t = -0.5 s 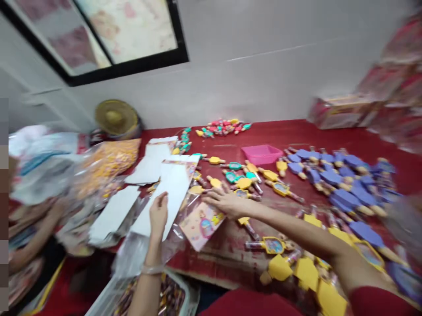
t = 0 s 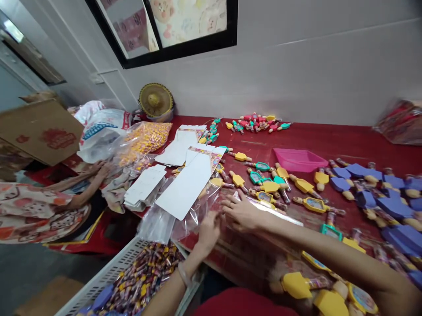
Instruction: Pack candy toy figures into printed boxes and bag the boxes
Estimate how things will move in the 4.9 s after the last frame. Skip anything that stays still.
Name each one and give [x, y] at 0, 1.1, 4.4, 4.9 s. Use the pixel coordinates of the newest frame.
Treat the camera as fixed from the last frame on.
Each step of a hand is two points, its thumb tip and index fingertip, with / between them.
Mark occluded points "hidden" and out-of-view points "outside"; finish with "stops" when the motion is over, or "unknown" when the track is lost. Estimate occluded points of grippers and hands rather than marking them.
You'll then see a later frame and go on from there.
pink printed candy box: [260, 221] [260, 226] [260, 226] [258, 237]
clear plastic bag: [196, 213] [204, 202] [262, 256] [260, 245]
right hand: [231, 225]/[222, 213] [214, 175]/[216, 182] unknown

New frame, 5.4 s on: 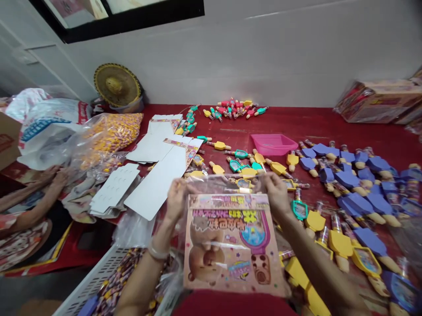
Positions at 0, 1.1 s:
pink printed candy box: [231, 246] [211, 197]
clear plastic bag: [229, 230] [214, 218]
left hand: [186, 180]/[185, 185] [184, 248]/[188, 267]

